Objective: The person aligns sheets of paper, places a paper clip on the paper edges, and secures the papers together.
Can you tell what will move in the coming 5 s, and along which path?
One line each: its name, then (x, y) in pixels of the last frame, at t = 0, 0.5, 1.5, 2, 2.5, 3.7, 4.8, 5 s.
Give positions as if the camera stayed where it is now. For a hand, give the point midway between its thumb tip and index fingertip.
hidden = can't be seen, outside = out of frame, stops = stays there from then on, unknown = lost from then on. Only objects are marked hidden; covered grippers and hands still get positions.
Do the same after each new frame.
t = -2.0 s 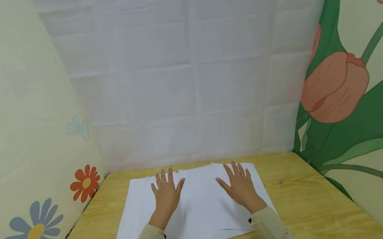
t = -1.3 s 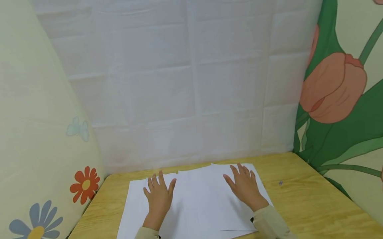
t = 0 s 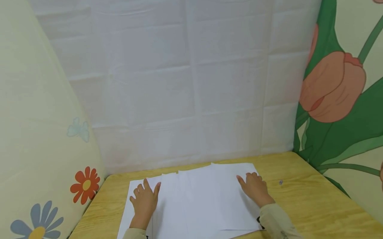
left hand: (152, 184) (142, 191) (131, 202) (127, 201) unknown
right hand: (246, 181) (251, 184) (259, 187) (261, 187) (261, 187) (258, 187) (255, 187) (254, 187)

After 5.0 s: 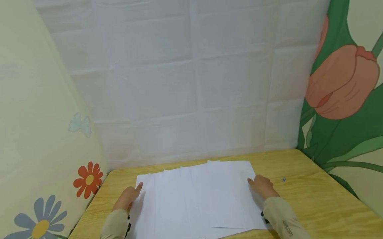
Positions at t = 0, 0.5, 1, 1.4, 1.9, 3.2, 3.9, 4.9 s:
left hand: (138, 192) (139, 191) (143, 191) (145, 191) (149, 190) (158, 187) (160, 188) (165, 186)

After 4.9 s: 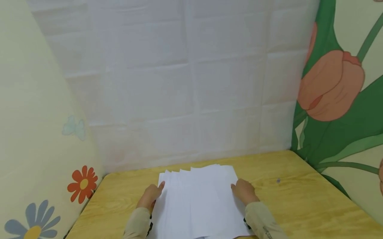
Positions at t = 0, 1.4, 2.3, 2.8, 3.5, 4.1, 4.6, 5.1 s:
left hand: (161, 189) (164, 191) (169, 189) (170, 189) (176, 189) (177, 189) (175, 189) (174, 192)
right hand: (238, 191) (232, 191) (229, 190) (225, 190) stops

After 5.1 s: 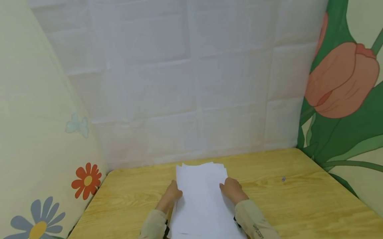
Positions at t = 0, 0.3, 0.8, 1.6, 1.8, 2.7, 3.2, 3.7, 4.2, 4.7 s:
stack of white paper sheets: (203, 199) (204, 199) (204, 197) (206, 190) (205, 187) (201, 170) (200, 160) (200, 164) stops
left hand: (177, 189) (180, 188) (181, 185) (181, 181) (181, 178) (174, 167) (174, 163) (174, 166) (179, 172) (180, 171)
right hand: (226, 189) (226, 189) (226, 189) (229, 187) (228, 185) (224, 159) (226, 154) (225, 160) (222, 165) (221, 167)

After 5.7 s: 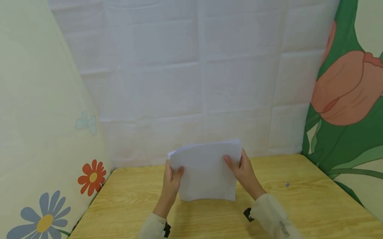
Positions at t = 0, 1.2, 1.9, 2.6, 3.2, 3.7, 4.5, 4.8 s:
stack of white paper sheets: (206, 172) (205, 171) (206, 168) (207, 166) (207, 168) (207, 175) (210, 187) (210, 190)
left hand: (182, 163) (182, 155) (191, 169) (193, 168) (193, 168) (191, 171) (193, 180) (193, 183)
right hand: (229, 154) (227, 151) (222, 167) (222, 167) (222, 168) (223, 171) (226, 183) (227, 186)

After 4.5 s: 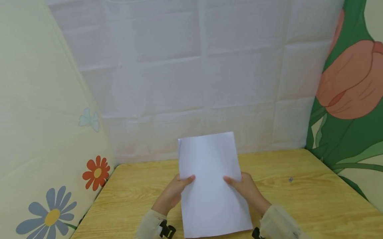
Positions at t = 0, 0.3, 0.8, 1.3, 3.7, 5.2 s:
stack of white paper sheets: (212, 183) (212, 185) (214, 189) (218, 193) (219, 199) (222, 200)
left hand: (195, 176) (196, 179) (187, 169) (184, 167) (187, 173) (190, 175)
right hand: (229, 178) (230, 181) (232, 185) (236, 190) (297, 179) (296, 182)

